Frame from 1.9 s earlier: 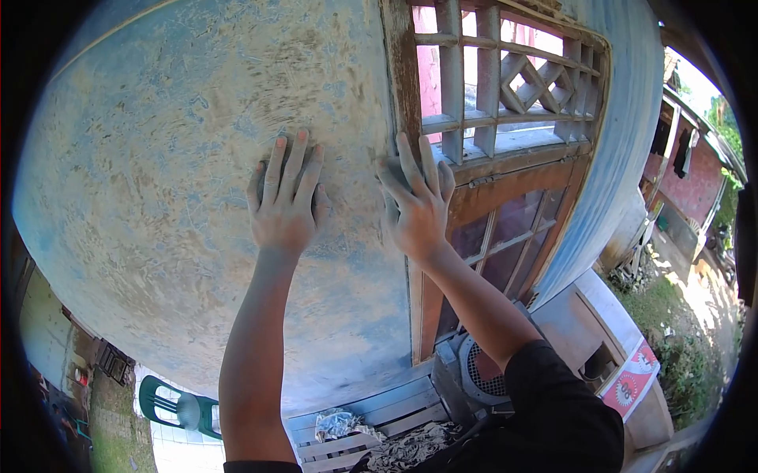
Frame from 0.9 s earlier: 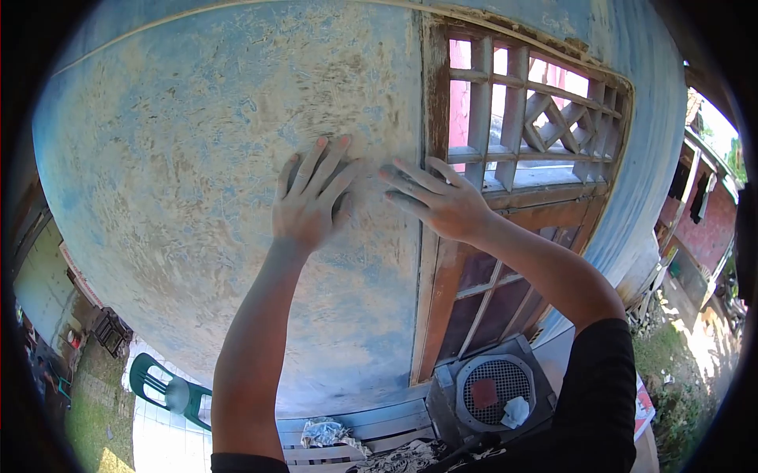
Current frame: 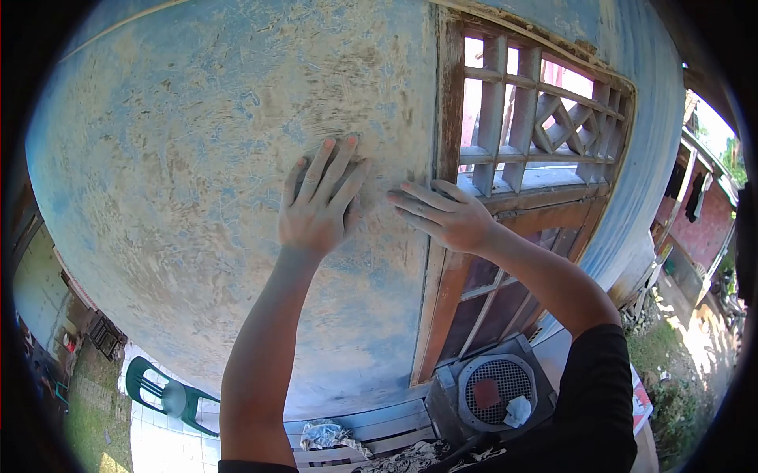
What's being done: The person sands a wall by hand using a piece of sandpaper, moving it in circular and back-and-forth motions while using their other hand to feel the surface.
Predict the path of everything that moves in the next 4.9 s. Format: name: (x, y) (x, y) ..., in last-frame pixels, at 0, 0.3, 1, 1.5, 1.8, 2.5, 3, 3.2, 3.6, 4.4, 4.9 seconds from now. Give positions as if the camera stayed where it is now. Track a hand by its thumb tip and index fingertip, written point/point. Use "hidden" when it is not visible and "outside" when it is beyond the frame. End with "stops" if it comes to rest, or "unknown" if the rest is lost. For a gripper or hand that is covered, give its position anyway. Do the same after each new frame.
piece of gray sandpaper: (417, 206) (428, 135) (412, 196) (415, 174) (434, 98) (414, 153) (417, 150) (404, 207) (405, 152) (394, 165) (415, 165)
left hand: (349, 189)/(365, 161) (350, 192)/(363, 162) (348, 195)/(363, 165) (340, 198)/(358, 168) (339, 199)/(356, 171) (339, 200)/(354, 171) (338, 200)/(352, 173) (333, 202)/(347, 175) (331, 204)/(344, 177) (329, 208)/(342, 181) (328, 211)/(340, 184)
right hand: (424, 211)/(403, 201) (420, 164)/(403, 148) (416, 209)/(396, 200) (413, 189)/(397, 172) (426, 133)/(409, 115) (405, 180)/(386, 167) (403, 180)/(386, 162) (405, 222)/(383, 225) (403, 169)/(380, 154) (403, 186)/(376, 184) (418, 183)/(395, 169)

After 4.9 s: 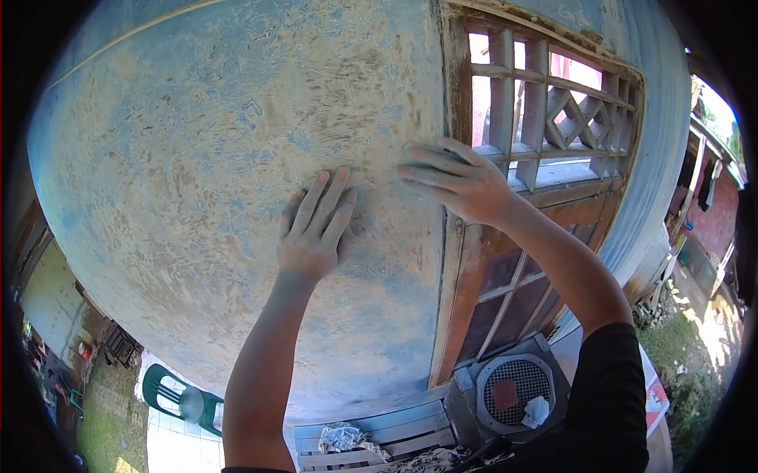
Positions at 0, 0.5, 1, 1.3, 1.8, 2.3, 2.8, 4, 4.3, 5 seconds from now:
piece of gray sandpaper: (426, 168) (441, 144) (425, 204) (428, 175) (424, 152) (436, 143) (429, 136) (404, 189) (392, 208) (394, 195)
left hand: (340, 219)/(350, 191) (340, 219)/(349, 192) (340, 220)/(349, 193) (340, 221)/(349, 193) (341, 228)/(353, 202) (333, 236)/(341, 204) (332, 238)/(336, 212) (333, 242)/(334, 223) stops
right hand: (430, 186)/(405, 173) (441, 163)/(418, 146) (432, 219)/(405, 209) (429, 196)/(404, 175) (426, 170)/(409, 141) (421, 169)/(407, 141) (422, 168)/(402, 139) (398, 212)/(376, 192) (394, 229)/(367, 218) (389, 222)/(362, 207)

